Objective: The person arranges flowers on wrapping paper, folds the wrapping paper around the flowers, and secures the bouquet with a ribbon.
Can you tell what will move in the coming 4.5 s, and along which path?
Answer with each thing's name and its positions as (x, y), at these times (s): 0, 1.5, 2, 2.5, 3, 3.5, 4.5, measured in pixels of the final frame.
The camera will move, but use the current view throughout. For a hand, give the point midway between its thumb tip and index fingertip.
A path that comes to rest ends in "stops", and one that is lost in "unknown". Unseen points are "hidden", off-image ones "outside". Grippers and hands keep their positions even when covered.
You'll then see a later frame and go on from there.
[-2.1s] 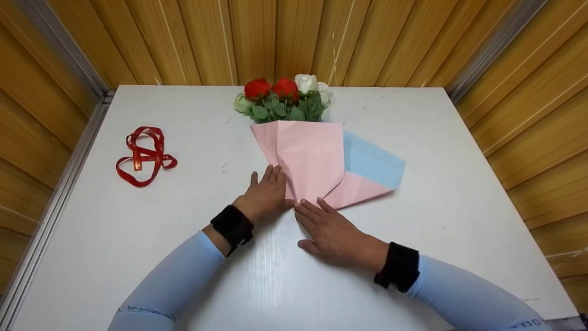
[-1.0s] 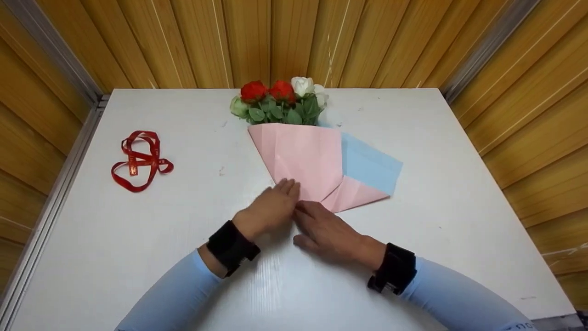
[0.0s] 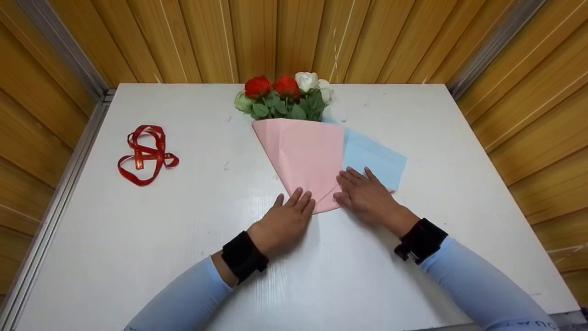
left hand: (313, 214) (318, 220) (321, 212) (321, 197) (317, 199) (319, 189) (328, 190)
right hand: (342, 189) (379, 212) (396, 186) (397, 169) (375, 183) (355, 185) (343, 183)

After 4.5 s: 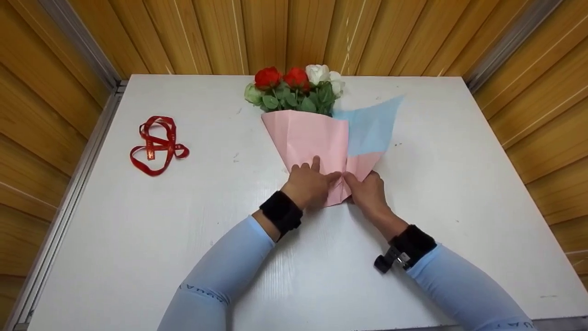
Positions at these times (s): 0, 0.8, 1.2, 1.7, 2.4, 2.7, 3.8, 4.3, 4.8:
pink and blue wrapping paper: (323, 150) (305, 150) (298, 148) stops
left hand: (337, 183) (323, 199) (285, 170) (262, 158) (269, 157) (267, 160) (264, 129) (254, 124) (328, 195)
right hand: (352, 177) (323, 174) (308, 190) (326, 188) (330, 195) (334, 197) stops

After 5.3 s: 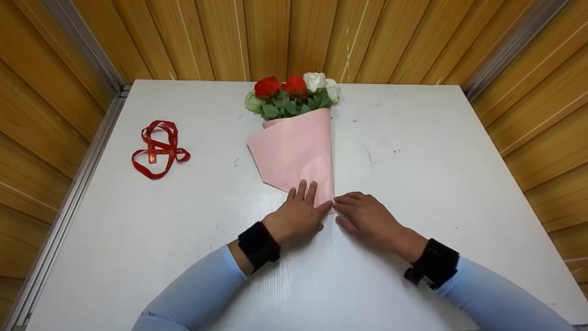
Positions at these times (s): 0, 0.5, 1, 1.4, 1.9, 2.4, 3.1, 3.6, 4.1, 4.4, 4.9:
right hand: (340, 215) (338, 205) (332, 189) (338, 212) (336, 193) (336, 205) (333, 171) (338, 213) (337, 185) (336, 174) (332, 187)

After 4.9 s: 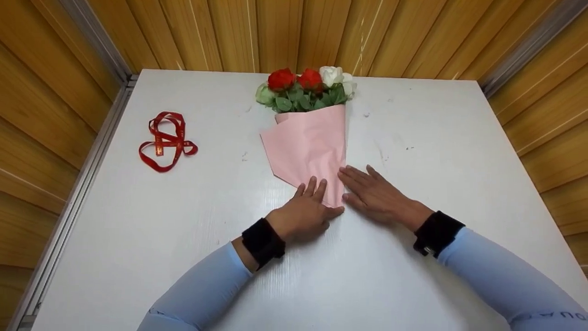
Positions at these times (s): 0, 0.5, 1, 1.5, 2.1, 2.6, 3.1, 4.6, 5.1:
right hand: (347, 186) (344, 141) (345, 123) (346, 120) (348, 173) (342, 204) (334, 220) (341, 207) (353, 197)

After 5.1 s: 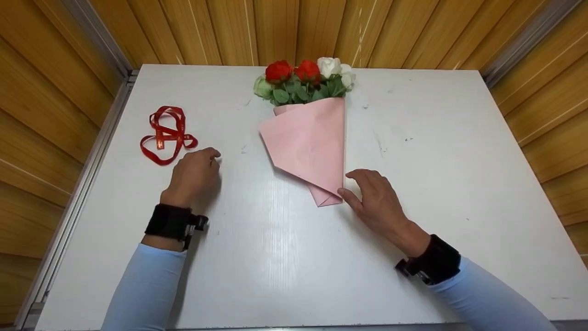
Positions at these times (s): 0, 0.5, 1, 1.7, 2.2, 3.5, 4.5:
pink and blue wrapping paper: (311, 144) (311, 144) (312, 143) (326, 142) (390, 135) (406, 132) (408, 131)
bunch of red and white roses: (304, 82) (304, 82) (305, 82) (314, 80) (379, 75) (400, 71) (401, 71)
left hand: (224, 163) (237, 175) (268, 165) (272, 175) (267, 182) (265, 184) (192, 160)
right hand: (349, 187) (350, 183) (317, 152) (326, 146) (384, 138) (405, 128) (407, 137)

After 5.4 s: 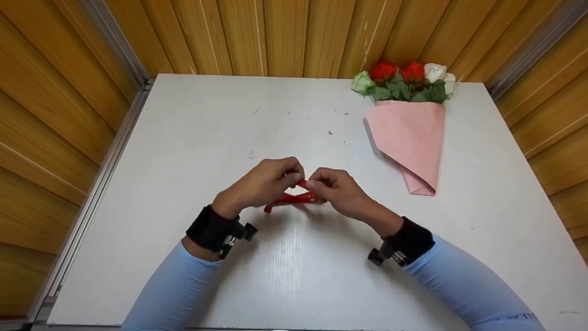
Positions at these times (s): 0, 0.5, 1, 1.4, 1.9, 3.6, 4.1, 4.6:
red ribbon: (299, 193) (307, 187) (309, 175) (312, 184) (315, 193) stops
left hand: (306, 184) (248, 189) (219, 183) (210, 180) (200, 191) (232, 196) (249, 195) (262, 204)
right hand: (313, 191) (370, 198) (416, 192) (447, 192) (464, 199) (421, 197) (435, 169) (429, 172)

